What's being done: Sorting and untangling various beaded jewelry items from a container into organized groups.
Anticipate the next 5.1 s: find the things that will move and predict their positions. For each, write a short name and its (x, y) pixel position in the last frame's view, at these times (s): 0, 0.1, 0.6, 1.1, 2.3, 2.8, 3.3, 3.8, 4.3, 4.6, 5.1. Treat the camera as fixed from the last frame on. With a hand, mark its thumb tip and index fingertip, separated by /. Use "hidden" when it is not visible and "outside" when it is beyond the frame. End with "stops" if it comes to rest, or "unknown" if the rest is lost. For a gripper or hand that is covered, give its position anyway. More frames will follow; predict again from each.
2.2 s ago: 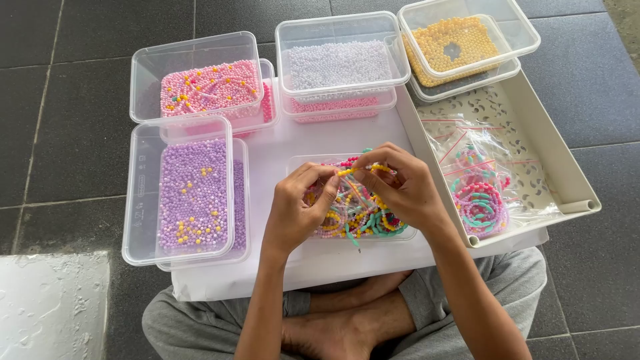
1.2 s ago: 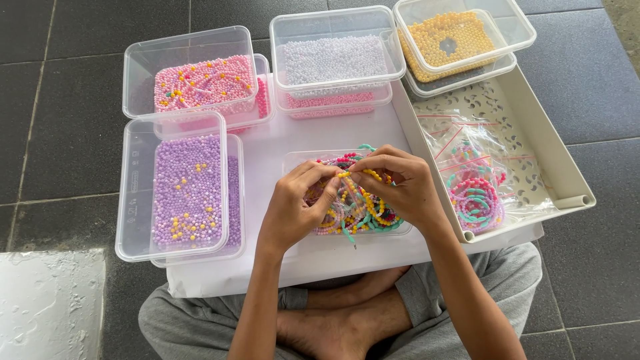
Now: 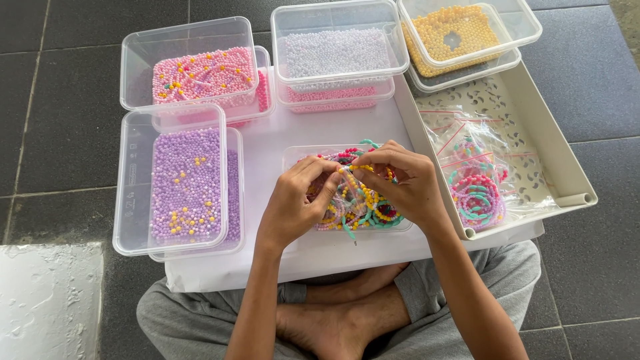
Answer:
yellow and white beaded bracelet: (364, 173) (364, 174) (365, 177) (363, 175) (369, 150) (356, 154) (363, 158) (362, 160) (360, 160) (359, 162) (364, 157)
small clear zip bag: (341, 191) (341, 191) (340, 193) (339, 192) (332, 173) (342, 182) (339, 186) (339, 183) (339, 193) (344, 185) (343, 186)
left hand: (341, 179)/(344, 169) (342, 180)/(346, 169) (342, 181)/(347, 172) (340, 179)/(346, 173) (328, 148)/(328, 139) (343, 186)/(329, 184) (331, 178)/(326, 183) (337, 172)/(337, 151) (336, 172)/(336, 166) (336, 169)/(335, 160) (336, 171)/(333, 158)
right hand: (360, 176)/(357, 163) (358, 175)/(356, 163) (358, 179)/(354, 167) (354, 180)/(349, 165) (362, 162)/(360, 142) (365, 168)/(359, 159) (368, 169)/(362, 162) (382, 160)/(366, 152) (373, 162)/(365, 158) (378, 160)/(370, 161) (388, 155)/(384, 141)

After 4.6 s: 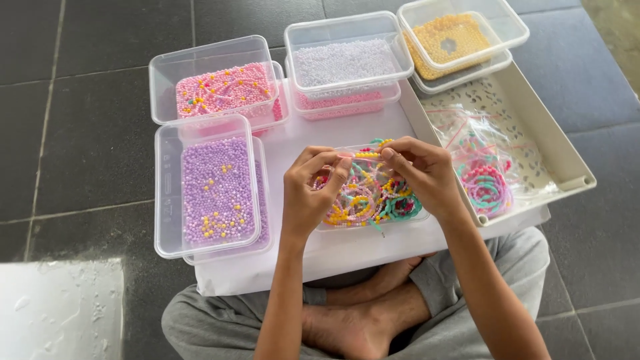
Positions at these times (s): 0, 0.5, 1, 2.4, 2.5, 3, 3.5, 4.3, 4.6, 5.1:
yellow and white beaded bracelet: (370, 157) (374, 152) (377, 157) (381, 164) (381, 163) (379, 167) (382, 165) stops
left hand: (351, 163)/(348, 156) (351, 165)/(347, 154) (357, 169)/(351, 160) (364, 172)/(357, 161) (363, 173)/(357, 161) (364, 176)/(359, 163) (364, 175)/(361, 165) stops
right hand: (388, 154)/(380, 155) (396, 149)/(391, 137) (379, 155)/(373, 146) (374, 167)/(368, 157) (374, 167)/(368, 156) (377, 169)/(372, 158) stops

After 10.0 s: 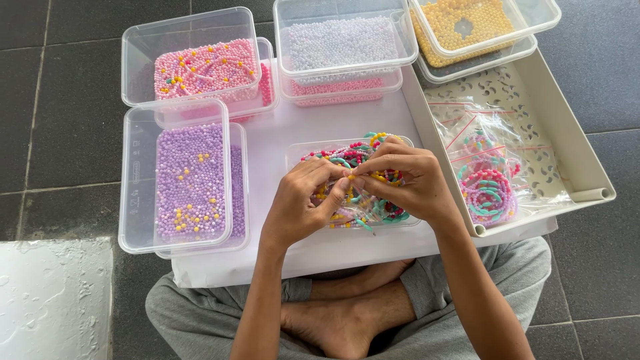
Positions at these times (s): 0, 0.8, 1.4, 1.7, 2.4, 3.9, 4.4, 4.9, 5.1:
yellow and white beaded bracelet: (374, 177) (365, 170) (349, 149) (355, 156) (372, 164) (371, 169) (365, 173) (359, 172) (359, 166)
small clear zip bag: (349, 195) (342, 189) (336, 168) (347, 175) (347, 182) stops
left hand: (351, 188)/(350, 175) (343, 178)/(350, 164) (335, 146)/(337, 136) (336, 157)/(335, 150) (346, 172)/(345, 158) (346, 177)/(348, 159) (339, 175)/(337, 164) (335, 174)/(333, 162) (342, 174)/(339, 162)
right hand: (360, 182)/(355, 173) (362, 182)/(362, 158) (367, 170)/(364, 152) (378, 159)/(369, 146) (368, 166)/(365, 153) (361, 169)/(355, 158) (358, 179)/(355, 162) (357, 185)/(353, 169) (369, 170)/(361, 157)

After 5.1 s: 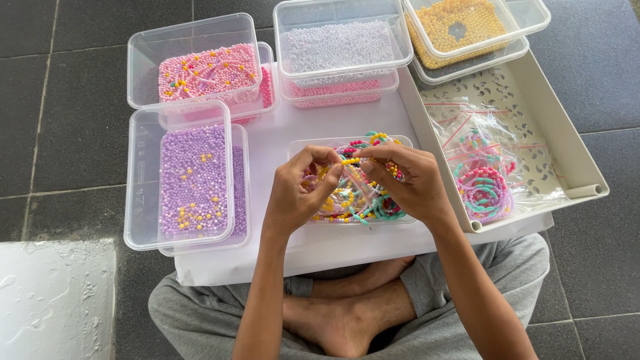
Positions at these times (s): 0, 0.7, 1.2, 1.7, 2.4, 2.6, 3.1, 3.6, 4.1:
yellow and white beaded bracelet: (358, 165) (365, 169) (365, 172) (366, 170) (366, 171) (361, 172) (358, 169) (380, 161) (382, 159)
small clear zip bag: (344, 184) (344, 186) (341, 186) (343, 187) (341, 184) (339, 185) (339, 185) (341, 171) (348, 171)
left hand: (342, 173)/(339, 161) (349, 180)/(346, 160) (344, 180)/(344, 161) (346, 176)/(351, 160) (343, 175)/(346, 155) (342, 175)/(345, 155) (345, 177)/(344, 159) (352, 157)/(348, 147) (356, 148)/(347, 137)
right hand: (368, 169)/(361, 157) (363, 165)/(357, 159) (359, 175)/(355, 163) (361, 173)/(358, 163) (359, 173)/(354, 164) (354, 178)/(351, 169) (357, 172)/(350, 164) (361, 163)/(361, 147) (375, 156)/(376, 143)

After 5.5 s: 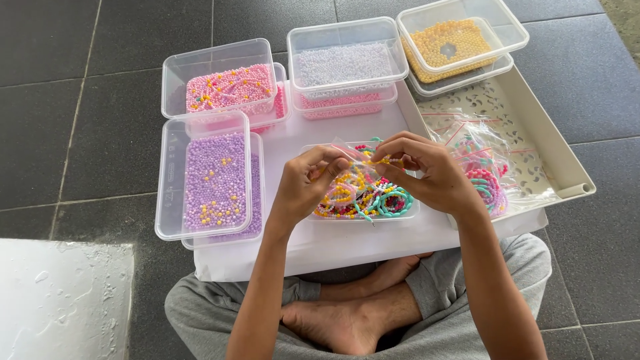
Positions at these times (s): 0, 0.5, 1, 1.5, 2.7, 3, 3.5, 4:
yellow and white beaded bracelet: (382, 162) (382, 157) (384, 153) (366, 158) (365, 162) (364, 163) (362, 150) (370, 156)
small clear zip bag: (350, 169) (346, 166) (345, 163) (341, 162) (338, 166) (336, 167) (336, 162) (340, 165)
left hand: (348, 168)/(350, 160) (357, 162)/(354, 150) (356, 165)/(351, 157) (354, 168)/(350, 154) (353, 171)/(352, 155) (348, 167)/(349, 156) (342, 152)/(341, 147) (350, 161)/(349, 152)
right hand: (381, 169)/(372, 158) (370, 154)/(364, 144) (369, 155)/(365, 146) (368, 164)/(367, 151) (364, 168)/(360, 156) (361, 171)/(356, 158) (373, 159)/(366, 138) (372, 157)/(365, 144)

